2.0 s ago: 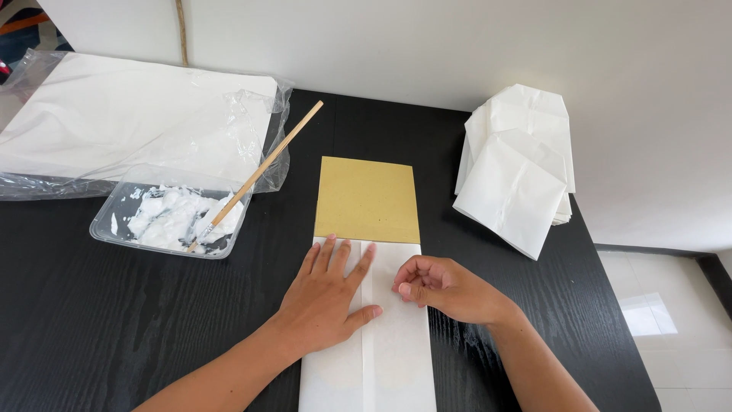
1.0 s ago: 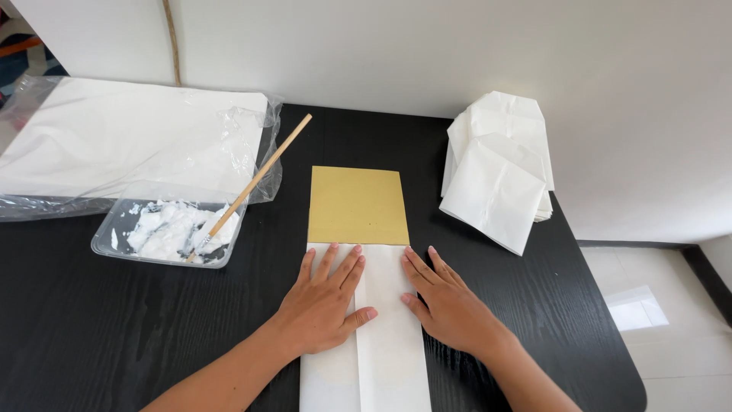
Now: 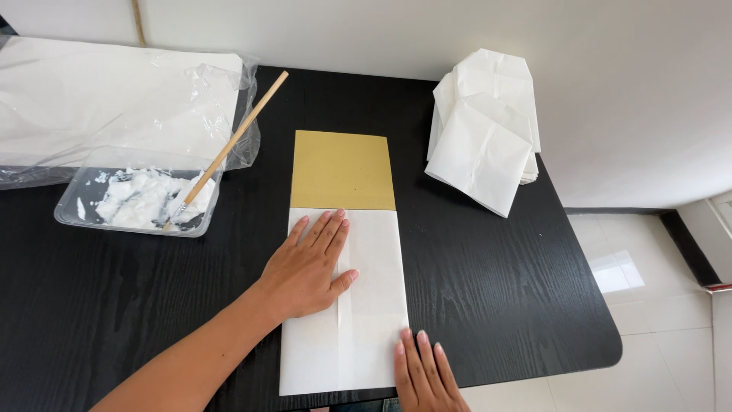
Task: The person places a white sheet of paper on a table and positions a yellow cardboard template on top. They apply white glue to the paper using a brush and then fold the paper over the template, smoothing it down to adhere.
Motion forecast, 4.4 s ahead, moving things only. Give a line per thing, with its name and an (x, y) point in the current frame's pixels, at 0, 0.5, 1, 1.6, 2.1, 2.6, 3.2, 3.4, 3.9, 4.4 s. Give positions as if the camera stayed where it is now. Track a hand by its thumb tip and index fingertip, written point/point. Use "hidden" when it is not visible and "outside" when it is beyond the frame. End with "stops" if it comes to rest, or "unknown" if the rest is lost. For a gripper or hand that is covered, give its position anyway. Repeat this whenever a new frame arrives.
white paper sheet: (345, 299) (345, 289) (342, 292) (342, 292) (340, 295) (370, 290) (373, 296) (371, 294) (374, 291) (368, 288)
left hand: (356, 273)/(347, 223) (351, 261)/(343, 214) (350, 263)/(343, 216) (348, 260)/(340, 214) (349, 252)/(335, 206) (355, 267)/(341, 214) (362, 271)/(342, 217) (374, 265)/(340, 220) (381, 262)/(392, 225) (349, 240)/(368, 199)
right hand: (398, 371)/(398, 343) (427, 395)/(416, 340) (365, 381)/(394, 306) (322, 387)/(333, 353) (345, 363)/(360, 359) (465, 323)/(472, 336) (468, 332)/(483, 320) (465, 326)/(478, 313) (471, 319)/(473, 303) (507, 270)/(453, 280)

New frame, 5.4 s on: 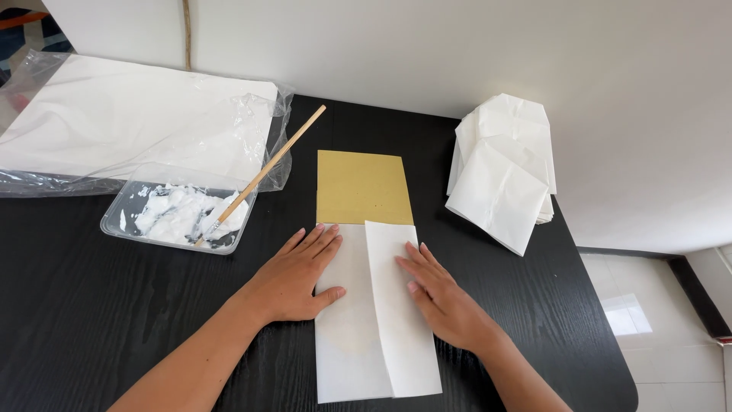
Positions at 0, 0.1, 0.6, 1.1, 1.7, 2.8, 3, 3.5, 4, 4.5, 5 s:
white paper sheet: (373, 310) (372, 311) (367, 305) (364, 304) (365, 305) (362, 302) (362, 302) (361, 302) (362, 302) (394, 309) (383, 318)
left hand: (344, 289)/(340, 237) (343, 290)/(340, 236) (363, 295)/(366, 248) (364, 294)/(361, 250) (366, 294)/(365, 251) (363, 290)/(369, 248) (362, 289)/(368, 247) (362, 291)/(369, 248) (362, 285)/(360, 232) (362, 298)/(366, 244) (389, 298)/(388, 245)
right hand: (413, 287)/(398, 259) (398, 290)/(392, 254) (369, 281)/(381, 240) (353, 286)/(376, 247) (410, 248)/(402, 236) (419, 333)/(411, 302) (421, 348)/(413, 319) (421, 411)/(420, 386) (388, 375)/(379, 362) (481, 371)/(497, 355) (480, 372)/(497, 353)

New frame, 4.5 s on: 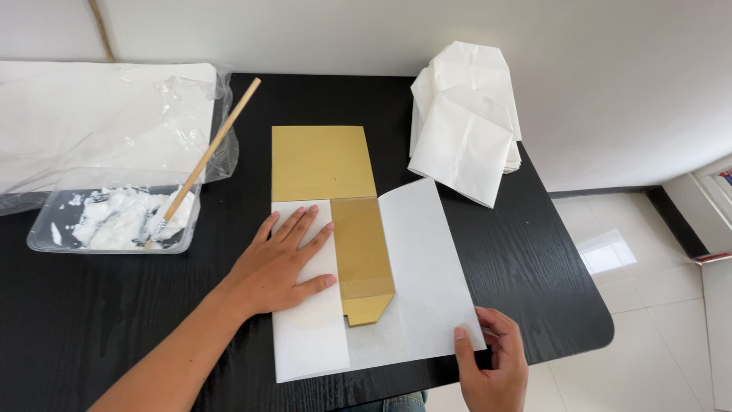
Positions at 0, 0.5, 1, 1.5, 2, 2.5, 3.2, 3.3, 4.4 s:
white paper sheet: (366, 284) (356, 294) (356, 295) (330, 279) (335, 278) (341, 283) (350, 299) (344, 299) (346, 292)
wooden glue brush: (204, 162) (204, 162) (204, 162) (194, 155) (123, 141) (154, 128) (498, 157) (520, 179) (540, 202)
left hand: (333, 278)/(330, 222) (360, 273)/(353, 220) (375, 275)/(366, 228) (369, 272)/(368, 224) (368, 262)/(367, 234) (370, 269)/(370, 221) (368, 272)/(361, 229) (365, 271)/(358, 232) (412, 214)/(415, 207)
right hand: (458, 331)/(474, 313) (459, 332)/(474, 311) (353, 197)/(349, 189) (202, 115)/(202, 119) (112, 131)/(123, 126) (159, 97)/(168, 101) (554, 132)/(541, 127) (574, 159)/(561, 149) (582, 196)/(593, 179)

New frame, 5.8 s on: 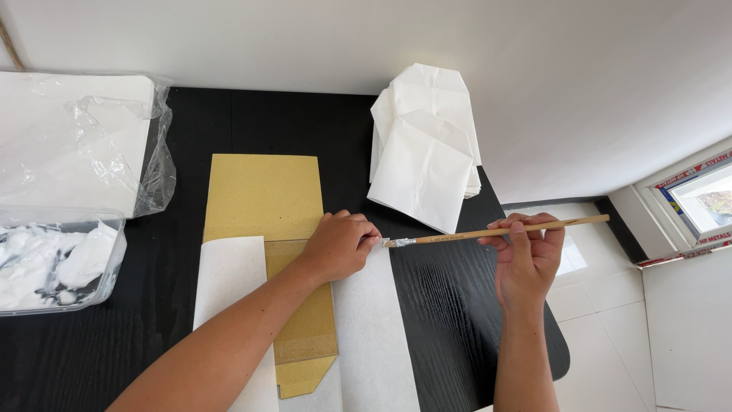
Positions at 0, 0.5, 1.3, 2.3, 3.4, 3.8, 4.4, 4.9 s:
wooden glue brush: (492, 232) (493, 234) (502, 235) (504, 237) (489, 286) (476, 279) (487, 282) (489, 308)
right hand: (521, 225)/(532, 222) (517, 225)/(529, 223) (529, 228)/(540, 227) (528, 229)/(540, 228) (483, 284)/(498, 284) (471, 278)/(484, 279) (478, 276)/(491, 277) (481, 306)/(495, 308)

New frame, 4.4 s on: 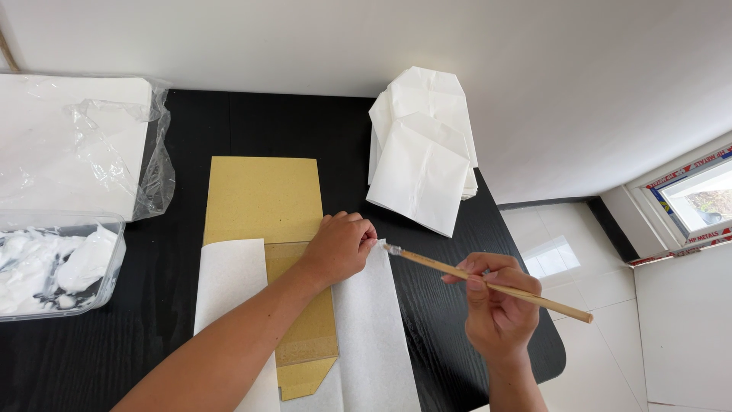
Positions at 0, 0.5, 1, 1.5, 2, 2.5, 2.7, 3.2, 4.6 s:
wooden glue brush: (484, 283) (486, 309) (486, 308) (508, 369) (557, 393) (535, 372) (522, 362) (522, 410) outside
right hand: (475, 277)/(488, 278) (478, 306)/(491, 308) (475, 309)/(490, 309) (494, 368)/(509, 372) (548, 396)/(569, 387) (535, 371)/(546, 368) (522, 360)/(531, 359) outside/(511, 405) outside

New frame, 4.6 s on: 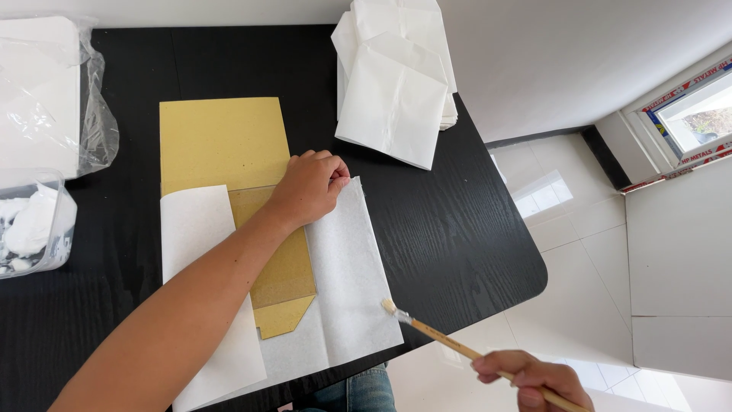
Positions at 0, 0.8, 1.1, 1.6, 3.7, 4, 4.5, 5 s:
wooden glue brush: (492, 364) (498, 379) (520, 373) (537, 382) (429, 373) (483, 377) (490, 387) (494, 401)
right hand: (527, 383)/(519, 387) (537, 384)/(512, 411) (531, 381)/(514, 379) (557, 388)/(539, 385) outside outside outside outside

